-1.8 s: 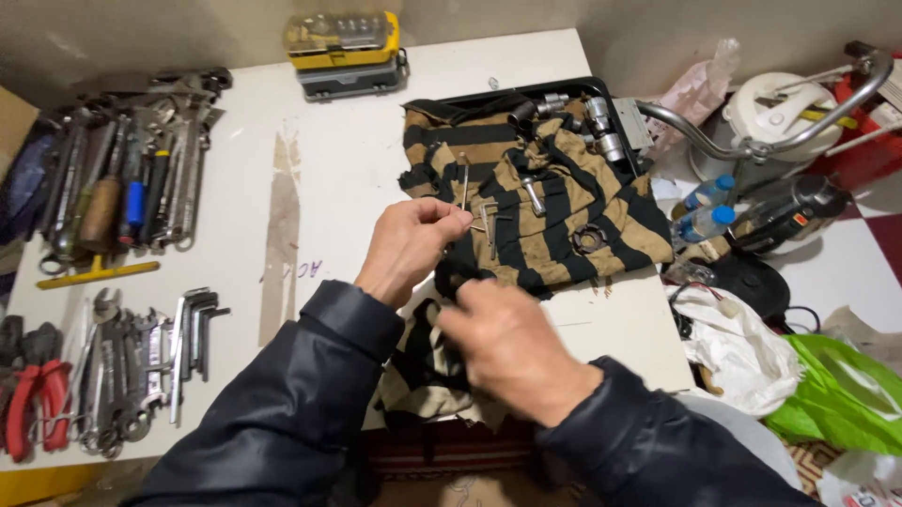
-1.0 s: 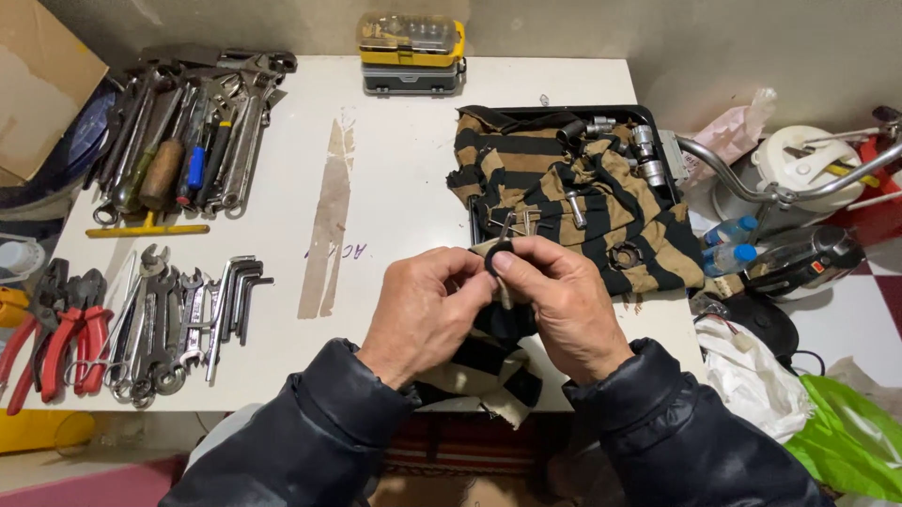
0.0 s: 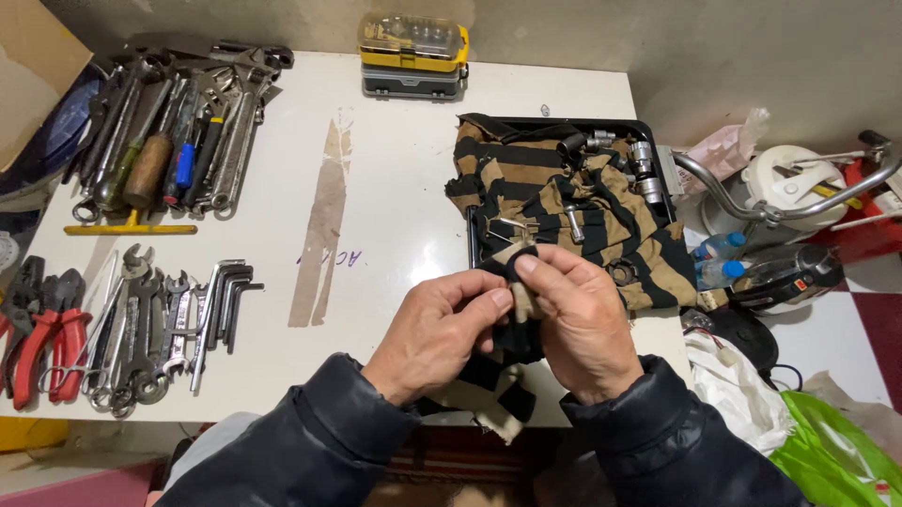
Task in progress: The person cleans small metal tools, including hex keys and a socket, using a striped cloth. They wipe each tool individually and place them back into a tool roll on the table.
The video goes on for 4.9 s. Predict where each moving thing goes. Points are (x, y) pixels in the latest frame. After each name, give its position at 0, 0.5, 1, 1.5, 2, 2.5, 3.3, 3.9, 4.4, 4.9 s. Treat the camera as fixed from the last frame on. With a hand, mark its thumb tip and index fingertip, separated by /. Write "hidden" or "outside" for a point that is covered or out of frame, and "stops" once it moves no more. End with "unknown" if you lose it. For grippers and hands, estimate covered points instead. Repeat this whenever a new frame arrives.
black and tan striped rag: (505, 345) (505, 348) (513, 350) (519, 342) (522, 336) (521, 339) (520, 339) (523, 326) (517, 329) (514, 314)
left hand: (507, 290)/(520, 299) (500, 295)/(509, 305) (515, 306)/(519, 302) (517, 304)/(521, 302) (518, 304)/(514, 296) (513, 287)/(526, 287) (498, 282)/(515, 281) (496, 289)/(512, 291) (490, 294)/(508, 289) (505, 294)/(514, 278)
right hand: (522, 264)/(512, 257) (514, 277)/(505, 274) (531, 273)/(521, 272) (537, 270)/(526, 267) (534, 263)/(525, 263) (528, 266)/(517, 259) (528, 263)/(517, 252) (539, 252)/(526, 268) (545, 264)/(531, 268) (541, 254)/(532, 240)

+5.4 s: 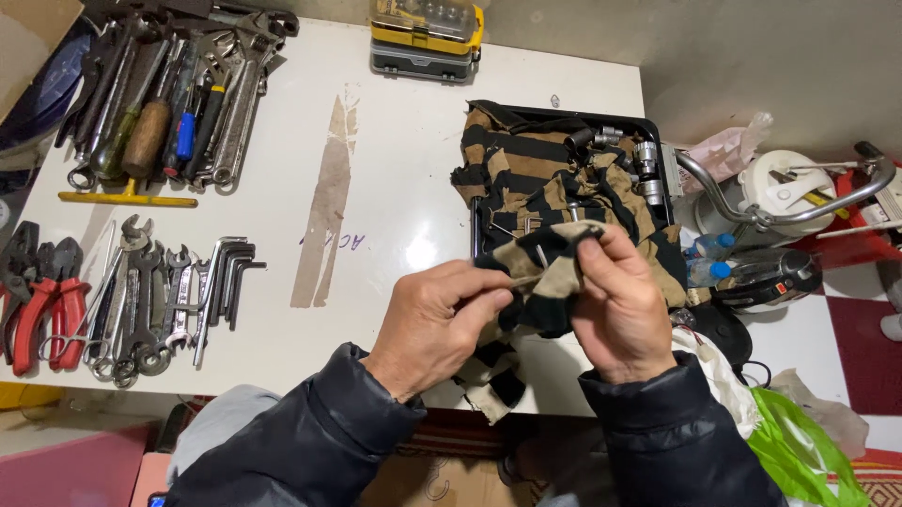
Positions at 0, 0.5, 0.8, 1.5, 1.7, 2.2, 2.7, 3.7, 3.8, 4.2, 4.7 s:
black and tan striped rag: (524, 303) (531, 317) (516, 313) (527, 315) (521, 312) (530, 311) (526, 321) (513, 326) (515, 318) (505, 328) (504, 330)
small silver hex key: (521, 283) hidden hidden hidden hidden (529, 296) (526, 294) (500, 262) (497, 246) (515, 271) (510, 273)
left hand: (507, 291)/(517, 279) (520, 306)/(526, 301) (507, 284)/(512, 277) (514, 294)/(517, 289) (501, 287)/(505, 279) (519, 299)/(528, 289) (520, 297)/(530, 285) (493, 270)/(503, 268) (485, 266)/(499, 263) (494, 281)/(507, 273) (497, 286)/(508, 281)
right hand: (582, 234)/(568, 219) (557, 251)/(553, 231) (549, 268)/(549, 251) (553, 247)/(551, 228) (550, 250)/(546, 227) (571, 241)/(567, 218) (558, 253)/(553, 232) (546, 255)/(527, 268) (567, 246)/(542, 252) (541, 266)/(523, 272) (530, 265)/(516, 279)

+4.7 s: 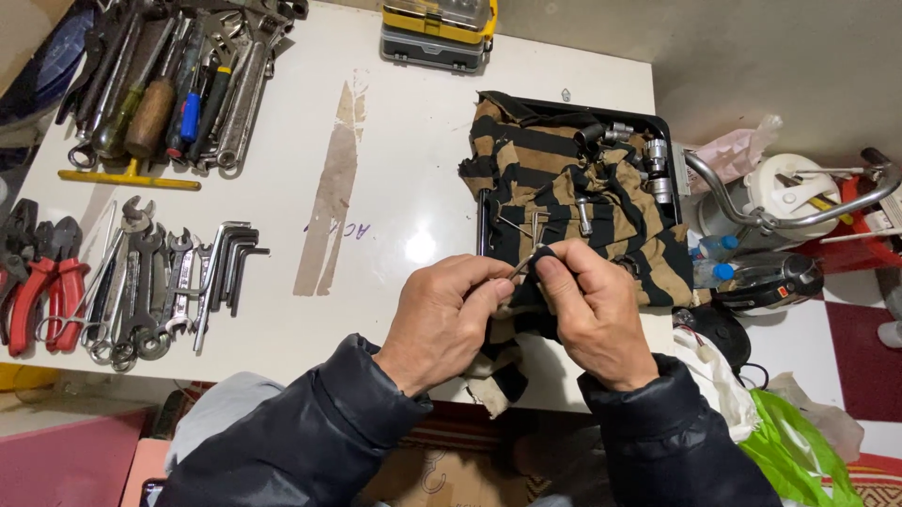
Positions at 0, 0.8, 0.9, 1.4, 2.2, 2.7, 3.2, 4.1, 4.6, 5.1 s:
black and tan striped rag: (513, 324) (516, 331) (520, 320) (511, 327) (519, 324) (520, 310) (510, 326) (528, 325) (510, 321) (529, 305)
small silver hex key: (521, 266) (518, 263) (512, 241) (517, 265) (521, 261) (519, 239) (511, 236) (531, 268) stops
right hand: (542, 259)/(526, 273) (541, 248)/(531, 236) (552, 242)/(544, 223) (538, 253)/(528, 233) (542, 250)/(535, 237) (566, 238)/(569, 226) (540, 264)/(532, 246) (567, 253)/(547, 269) (535, 254)/(523, 229) (576, 252)/(555, 228)

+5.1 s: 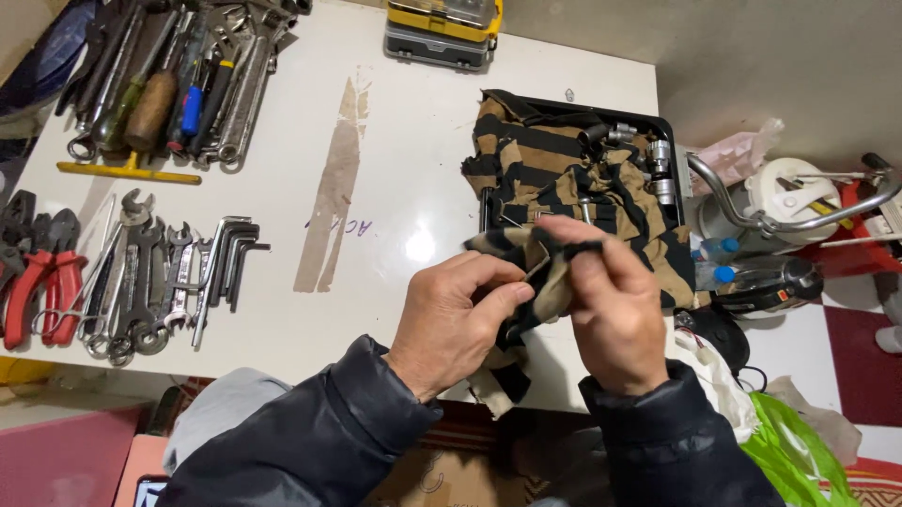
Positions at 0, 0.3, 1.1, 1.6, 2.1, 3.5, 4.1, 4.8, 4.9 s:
black and tan striped rag: (530, 303) (521, 322) (524, 320) (537, 283) (522, 314) (510, 333) (506, 331) (521, 314) (511, 323)
small silver hex key: (536, 266) hidden hidden (540, 263) (518, 243) (523, 260) (520, 238) (534, 276) (533, 258)
left hand: (527, 280)/(525, 274) (518, 286)/(523, 289) (530, 287)/(531, 286) (525, 282)/(532, 279) (508, 261)/(516, 261) (519, 276)/(530, 277) (508, 262)/(520, 260) (524, 285)/(538, 282) (517, 274)/(532, 272)
right hand: (578, 250)/(558, 225) (534, 274)/(527, 247) (556, 263)/(544, 248) (594, 230)/(567, 213) (566, 246)/(557, 226) (535, 259)/(520, 245) (542, 264)/(528, 259) (550, 253)/(571, 244) (533, 267)/(556, 248)

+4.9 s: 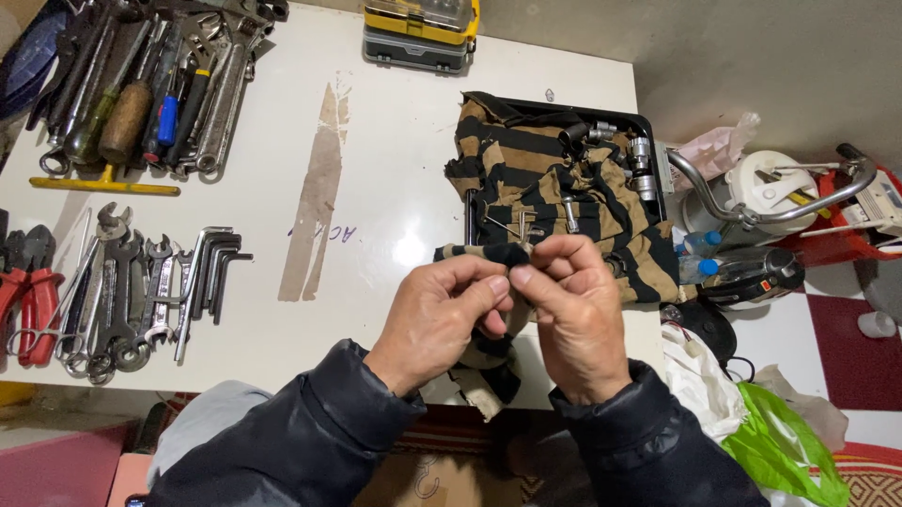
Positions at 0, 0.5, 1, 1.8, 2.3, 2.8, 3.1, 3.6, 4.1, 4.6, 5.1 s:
black and tan striped rag: (499, 327) (503, 325) (504, 325) (510, 310) (514, 311) (512, 314) (509, 316) (513, 315) (508, 323) (495, 337) (492, 340)
small silver hex key: (519, 261) (523, 261) (526, 265) (533, 271) (538, 260) (536, 262) (531, 266) (531, 272) (537, 260) (506, 254) (499, 248)
left hand: (503, 277)/(518, 275) (507, 278)/(522, 279) (513, 283)/(524, 278) (519, 292)/(534, 291) (524, 295)/(529, 287) (521, 293)/(527, 288) (518, 290)/(530, 287) (526, 296)/(527, 289) (522, 280)/(514, 281) (508, 264)/(506, 259) (493, 253)/(493, 256)
right hand: (519, 270)/(542, 250) (524, 266)/(534, 266) (527, 262)/(547, 250) (550, 248)/(572, 224) (544, 252)/(566, 228) (542, 258)/(561, 229) (545, 255)/(560, 226) (548, 253)/(566, 223) (546, 256)/(562, 232) (513, 289)/(532, 266) (516, 292)/(530, 272)

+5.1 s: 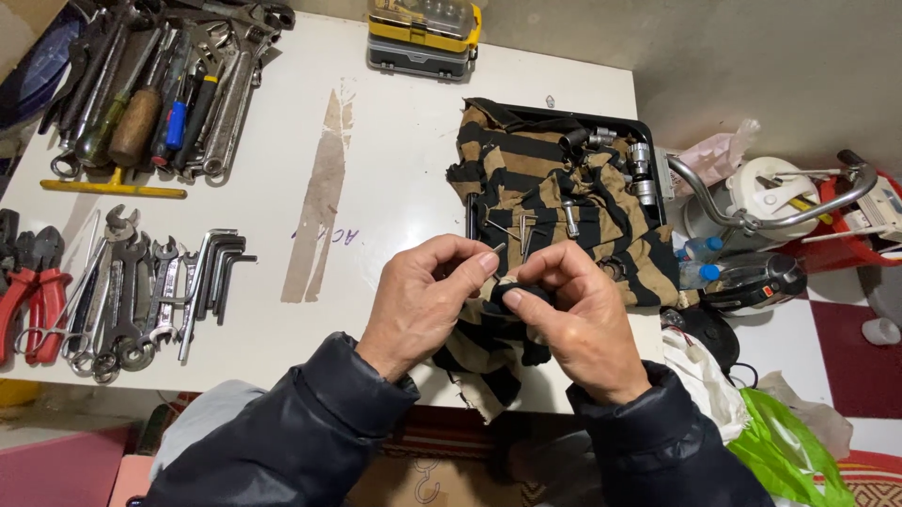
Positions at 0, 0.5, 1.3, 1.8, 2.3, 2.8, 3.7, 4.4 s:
small silver hex key: (498, 249) (491, 248) (499, 279) (496, 283) (487, 271) (488, 267) (490, 285) (487, 279)
left hand: (492, 254)/(492, 258) (484, 252)/(487, 259) (494, 281)/(501, 275) (492, 290)/(501, 282) (474, 277)/(481, 273) (473, 269)/(487, 283) (484, 291)/(494, 283) (479, 274)/(492, 267)
right hand: (515, 293)/(529, 273) (514, 292)/(524, 274) (529, 290)/(543, 271) (511, 292)/(518, 272) (515, 295)/(523, 271) (517, 295)/(526, 270) (505, 299)/(504, 277) (507, 294)/(511, 270)

